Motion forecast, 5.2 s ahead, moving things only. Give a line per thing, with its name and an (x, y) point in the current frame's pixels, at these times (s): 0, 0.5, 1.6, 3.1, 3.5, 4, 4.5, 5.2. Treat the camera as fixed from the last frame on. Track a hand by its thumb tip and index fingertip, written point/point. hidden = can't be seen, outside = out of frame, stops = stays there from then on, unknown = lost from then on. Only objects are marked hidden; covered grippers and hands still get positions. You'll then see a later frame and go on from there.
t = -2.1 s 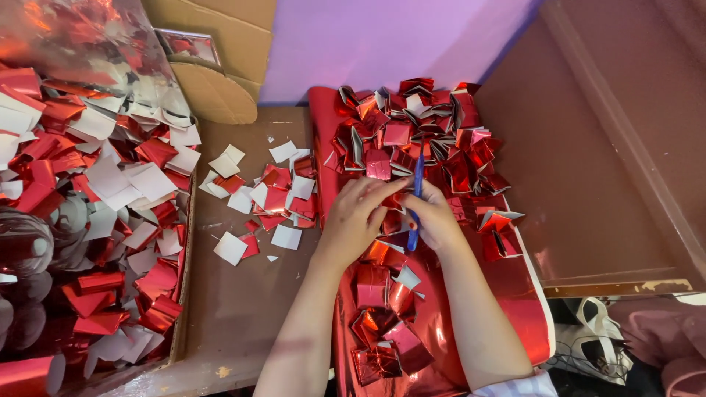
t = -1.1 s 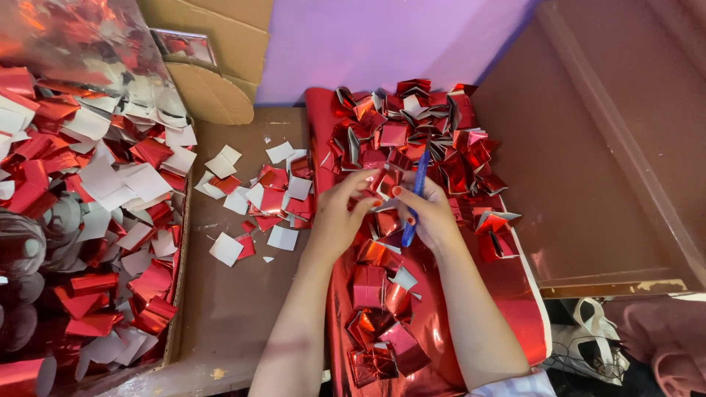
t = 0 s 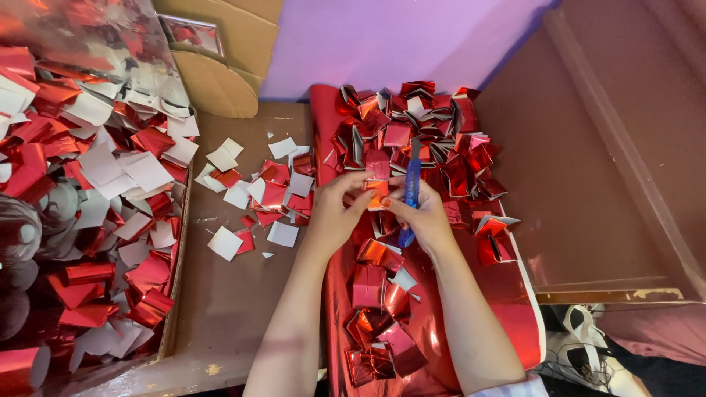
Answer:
blue utility knife: (411, 192) (428, 188) (440, 185) (440, 182) (427, 186) (427, 191) stops
small folded red foil piece: (376, 195) (360, 192) (366, 194) (361, 202) (358, 200) (358, 197) (358, 198) (361, 193)
left hand: (372, 195)/(373, 174) (350, 192)/(360, 182) (361, 198)/(368, 189) (357, 203)/(363, 200) (352, 198)/(357, 195) (353, 193)/(358, 192) (354, 188)/(359, 191) (353, 183)/(358, 186)
right hand: (385, 201)/(392, 180) (415, 187)/(407, 178) (431, 188)/(413, 180) (433, 190)/(407, 183) (418, 188)/(399, 185) (417, 188)/(399, 186) (408, 193)/(391, 191) (409, 195)/(396, 188)

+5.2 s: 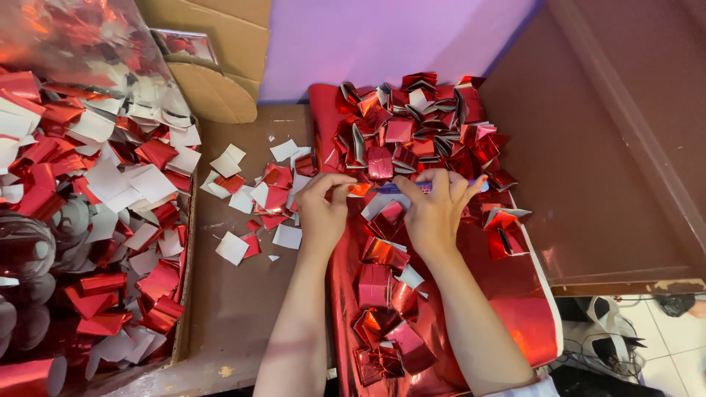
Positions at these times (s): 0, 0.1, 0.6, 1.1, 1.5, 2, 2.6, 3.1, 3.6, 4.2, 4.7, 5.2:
blue utility knife: (427, 187) (428, 188) (445, 180) (446, 181) (422, 193) (434, 190) (411, 199) (402, 195) (389, 216) (395, 212) (400, 203) (416, 189)
small folded red foil piece: (360, 190) (361, 190) (286, 163) (266, 167) hidden hidden hidden hidden hidden hidden hidden hidden
red and white foil strip: (383, 204) (383, 204) (383, 204) (383, 204) (386, 196) (395, 179) (375, 172) (330, 161) (330, 158) (341, 168) (348, 172) (347, 171)
left hand: (350, 181)/(356, 183) (353, 180)/(359, 185) (277, 164)/(278, 152) (261, 172)/(249, 158) (255, 165)/(252, 159) (392, 200)/(370, 156) (383, 185)/(382, 183) (337, 167)/(311, 158) (343, 169)/(321, 148) (357, 177)/(336, 147) (356, 178)/(345, 156) (358, 179)/(334, 158)
right hand: (410, 189)/(396, 183) (410, 190)/(396, 185) (434, 179)/(426, 171) (429, 180)/(445, 155) (402, 204)/(408, 183) (409, 184)/(419, 175) (396, 194)/(390, 184) (401, 178)/(386, 197) (381, 210)/(372, 213) (380, 217)/(380, 201) (386, 210)/(391, 193) (403, 196)/(407, 175)

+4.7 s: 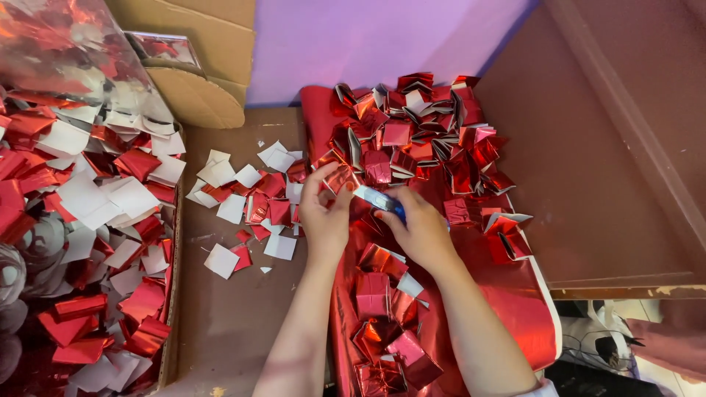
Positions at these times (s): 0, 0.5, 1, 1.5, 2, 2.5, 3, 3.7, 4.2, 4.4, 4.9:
blue utility knife: (395, 208) (411, 193) (416, 190) (417, 195) (426, 188) (424, 193) (429, 191) (415, 198) (427, 191) (424, 194) (413, 198)
red and white foil strip: (340, 179) (338, 177) (364, 188) (354, 178) (385, 192) (381, 195) (380, 195) (375, 182) (385, 186) (385, 188) (381, 199)
left hand: (349, 184)/(336, 162) (350, 184)/(325, 163) (374, 205)/(359, 176) (353, 192)/(346, 160) (382, 210)/(375, 168) (378, 190)/(374, 177) (376, 189)/(375, 173) (380, 190)/(370, 168) (377, 189)/(377, 165) (378, 192)/(375, 172) (380, 195)/(380, 193)
right hand: (380, 216)/(385, 198) (398, 201)/(401, 179) (401, 195)/(405, 177) (401, 186)/(400, 176) (399, 196)/(403, 189) (399, 195)/(402, 192) (404, 193)/(413, 190) (392, 204)/(387, 192) (396, 197)/(400, 190) (397, 196)/(400, 192) (386, 212)/(389, 205)

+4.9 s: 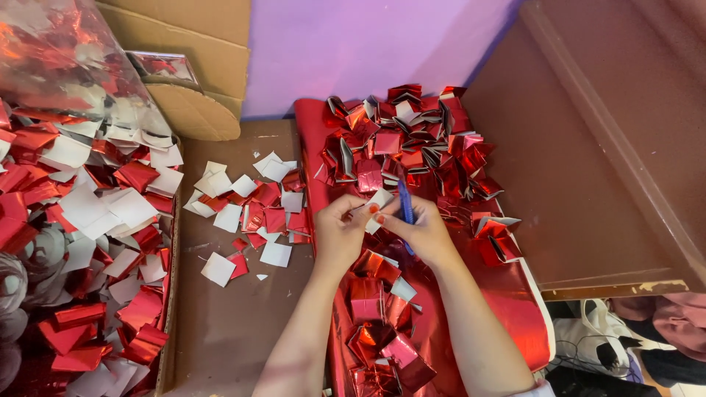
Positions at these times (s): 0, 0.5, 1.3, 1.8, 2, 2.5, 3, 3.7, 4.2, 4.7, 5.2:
blue utility knife: (407, 207) (412, 202) (395, 220) (400, 212) (404, 206) (408, 202) (407, 203) (407, 206) (412, 204) (418, 196) (408, 203)
red and white foil strip: (376, 208) (372, 192) (331, 183) (343, 188) (342, 188) (349, 188) (353, 194) (352, 198) (353, 202) (352, 199) (272, 218)
left hand: (375, 204)/(375, 203) (368, 198)/(363, 181) (334, 190)/(333, 180) (348, 192)/(334, 185) (350, 192)/(334, 184) (351, 197)/(340, 177) (356, 202)/(348, 181) (350, 196)/(347, 184) (353, 202)/(347, 189) (347, 196)/(344, 180) (252, 199)/(273, 190)
right hand: (380, 221)/(384, 214) (390, 203)/(391, 196) (376, 226)/(377, 198) (378, 219)/(388, 194) (382, 215)/(397, 197) (387, 208)/(400, 194) (385, 208)/(401, 195) (383, 214)/(398, 200) (387, 209)/(401, 196) (395, 196)/(415, 189) (384, 203)/(403, 194)

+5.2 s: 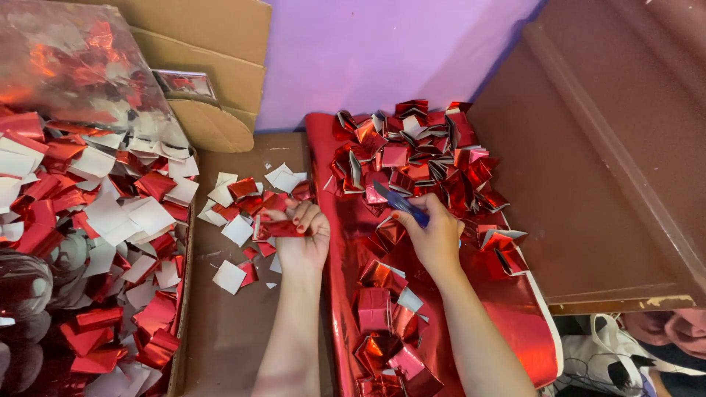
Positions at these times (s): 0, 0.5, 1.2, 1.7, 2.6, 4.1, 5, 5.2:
blue utility knife: (415, 213) (406, 228) (418, 216) (416, 216) (417, 216) (415, 214) (399, 221) (399, 221)
red and white foil strip: (284, 227) (375, 234) (392, 223) (390, 218) (388, 214) (379, 209) (334, 192) (340, 192)
left hand: (264, 209)/(284, 200) (354, 198)/(358, 199) (391, 219)/(389, 218) (389, 215)/(382, 211) (386, 214)/(380, 202) (373, 210)/(370, 202) (332, 194)/(332, 196) (337, 195)/(339, 197)
right hand: (391, 213)/(409, 204) (383, 234)/(385, 230) (396, 209)/(400, 209) (393, 213)/(396, 205) (386, 218)/(394, 211) (405, 204)/(394, 212) (384, 226)/(388, 208) (383, 225)/(388, 209)

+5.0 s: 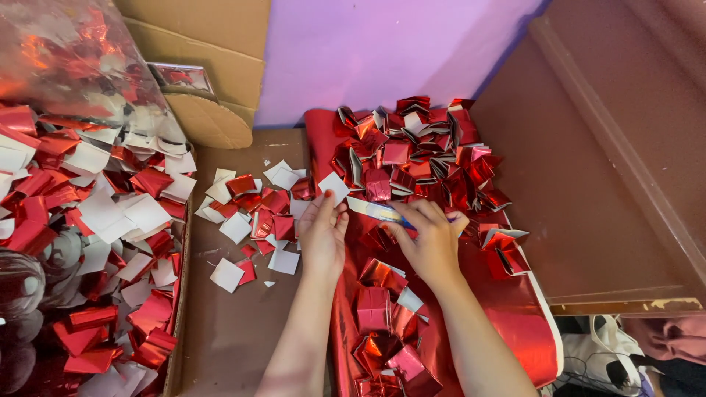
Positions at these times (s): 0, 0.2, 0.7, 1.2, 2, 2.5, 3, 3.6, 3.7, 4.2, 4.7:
blue utility knife: (399, 218) (399, 218) (404, 217) (402, 219) (423, 208) (424, 205) (443, 189) (392, 227) (398, 218) (434, 197) (392, 215)
red and white foil strip: (333, 189) (340, 188) (339, 189) (335, 190) (356, 192) (375, 211) hidden hidden hidden hidden hidden
folded red foil bundle: (377, 237) (377, 237) (377, 237) (377, 237) (377, 237) (377, 237) (377, 237) (380, 240) (380, 234) (355, 191) (338, 197)
left hand: (332, 191)/(331, 193) (337, 191)/(339, 194) (335, 192)/(336, 196) (331, 190)/(337, 198) (355, 196)/(349, 199) (374, 215)/(366, 213) (313, 200)/(319, 190) (373, 232)/(368, 230) (372, 224)/(370, 216) (350, 204)/(336, 190) (332, 198)/(319, 184)
right hand: (384, 223)/(388, 205) (383, 222)/(388, 206) (388, 220)/(393, 202) (386, 222)/(392, 205) (399, 211)/(405, 194) (404, 205)/(413, 189) (414, 201)/(444, 185) (392, 245)/(393, 226) (393, 234)/(395, 217) (408, 203)/(420, 192) (385, 220)/(386, 208)

